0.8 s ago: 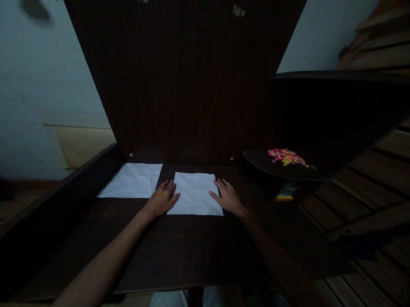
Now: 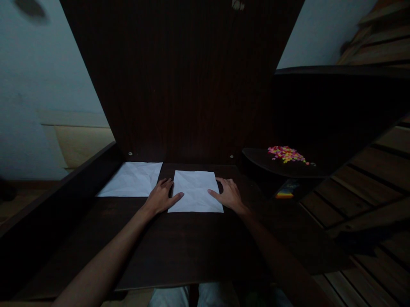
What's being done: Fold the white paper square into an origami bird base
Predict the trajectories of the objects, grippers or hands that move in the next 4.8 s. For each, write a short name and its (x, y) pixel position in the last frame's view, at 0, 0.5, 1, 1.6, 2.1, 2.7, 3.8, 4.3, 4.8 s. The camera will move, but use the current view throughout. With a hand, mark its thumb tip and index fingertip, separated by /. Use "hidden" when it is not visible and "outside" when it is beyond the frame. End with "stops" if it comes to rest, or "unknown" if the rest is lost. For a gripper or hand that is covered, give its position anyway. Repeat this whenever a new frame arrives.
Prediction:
white paper square: (195, 191) (195, 191) (194, 189) (197, 190) (200, 190) (203, 181) (194, 188) (188, 176) (205, 178)
left hand: (182, 194)/(174, 183) (184, 199)/(176, 180) (186, 200)/(178, 187) (183, 194)/(171, 178) (183, 196)/(176, 178) (186, 191)/(181, 178) (176, 184)/(172, 174) (169, 176)/(165, 170) (179, 196)/(186, 191)
right hand: (210, 191)/(215, 179) (211, 193)/(213, 176) (215, 187)/(217, 173) (214, 187)/(222, 172) (215, 184)/(219, 179) (222, 180)/(224, 175) (216, 183)/(218, 187) (218, 181)/(219, 178) (233, 170)/(216, 177)

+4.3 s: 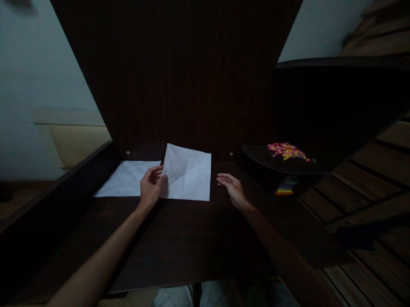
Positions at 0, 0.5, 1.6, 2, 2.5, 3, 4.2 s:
white paper square: (187, 174) (205, 176) (200, 185) (198, 187) (195, 189) (197, 188) (198, 187)
left hand: (168, 175)/(163, 168) (178, 195)/(185, 190) (171, 180)/(164, 169) (182, 185)/(173, 174) (186, 191)/(180, 186) (186, 188)/(180, 184) (184, 195)/(167, 166)
right hand: (217, 179)/(218, 176) (232, 167)/(216, 175) (220, 179)/(222, 177) (214, 185)/(216, 179) (210, 186)/(213, 180) (210, 187)/(213, 180) (211, 187)/(229, 166)

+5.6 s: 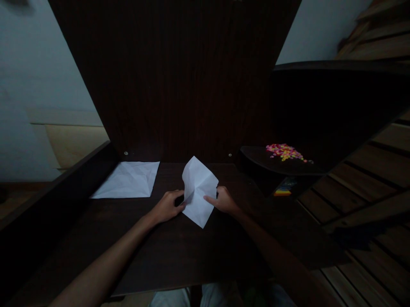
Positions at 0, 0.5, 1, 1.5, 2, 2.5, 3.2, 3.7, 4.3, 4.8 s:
white paper square: (199, 191) (199, 191) (199, 190) (199, 193) (195, 196) (194, 197) (193, 198) (196, 199) (192, 199) (190, 204)
left hand: (186, 205)/(192, 200) (186, 203)/(188, 198) (185, 202)/(189, 201) (184, 208)/(193, 197) (183, 215)/(190, 206) (182, 212)/(189, 203) (184, 208)/(188, 204) (185, 209)/(186, 185) (190, 207)/(194, 204) (187, 208)/(194, 194)
right hand: (205, 197)/(207, 197) (206, 195)/(206, 189) (205, 197)/(205, 187) (202, 205)/(200, 189) (199, 210)/(199, 198) (200, 216)/(197, 198) (206, 203)/(201, 207) (206, 203)/(197, 198) (199, 206)/(194, 198) (197, 208)/(191, 196)

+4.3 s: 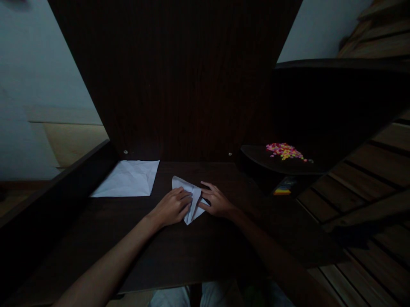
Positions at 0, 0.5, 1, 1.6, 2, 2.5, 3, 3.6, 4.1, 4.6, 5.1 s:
white paper square: (192, 198) (190, 203) (187, 202) (190, 204) (193, 203) (193, 205) (194, 205) (193, 205) (196, 205) (196, 206) (192, 202)
left hand: (190, 206)/(194, 203) (187, 207)/(194, 193) (165, 182)/(166, 178) (174, 179)/(184, 185) (188, 206)/(193, 196) (190, 212)/(193, 196) (191, 214)/(194, 193) (186, 205)/(193, 196) (189, 212)/(193, 205) (189, 213)/(197, 203) (183, 200)/(189, 196)
right hand: (198, 205)/(194, 197) (197, 207)/(191, 195) (198, 205)/(193, 196) (199, 207)/(191, 196) (199, 215)/(193, 191) (199, 201)/(193, 189) (200, 200)/(196, 197) (201, 201)/(198, 198) (203, 194)/(200, 192) (203, 196)/(203, 196) (202, 203)/(196, 200)

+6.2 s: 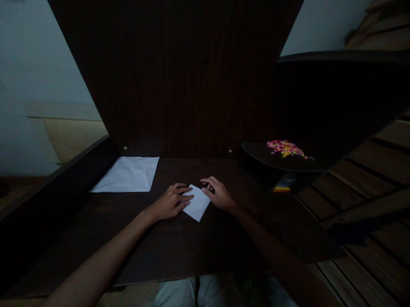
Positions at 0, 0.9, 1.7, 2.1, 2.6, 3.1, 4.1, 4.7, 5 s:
left hand: (189, 203)/(197, 198) (185, 196)/(190, 185) (188, 194)/(190, 187) (187, 194)/(190, 191) (185, 198)/(193, 197) (183, 200)/(191, 200) (187, 209)/(197, 201) (190, 214)/(194, 198) (191, 214)/(197, 197)
right hand: (204, 189)/(199, 182) (202, 193)/(199, 183) (201, 194)/(197, 184) (201, 194)/(196, 192) (203, 197)/(194, 199) (200, 201)/(199, 203) (203, 192)/(195, 186) (210, 199)/(202, 195) (209, 204)/(203, 199)

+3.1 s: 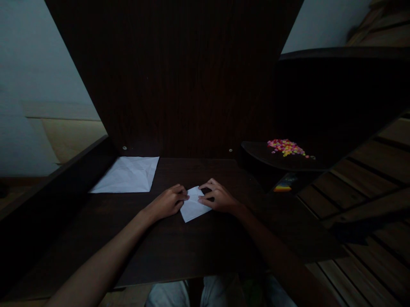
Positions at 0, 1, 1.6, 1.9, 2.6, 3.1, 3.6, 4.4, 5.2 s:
left hand: (183, 200)/(191, 200) (187, 209)/(197, 201) (190, 215)/(194, 198) (191, 214)/(197, 197) (197, 214)/(200, 197) (196, 210)/(200, 198) (194, 215)/(200, 198) stops
right hand: (200, 201)/(199, 203) (203, 192)/(195, 185) (210, 199)/(202, 195) (209, 204)/(203, 199) (200, 196)/(199, 193) (201, 202)/(199, 196) (197, 217)/(198, 196) stops

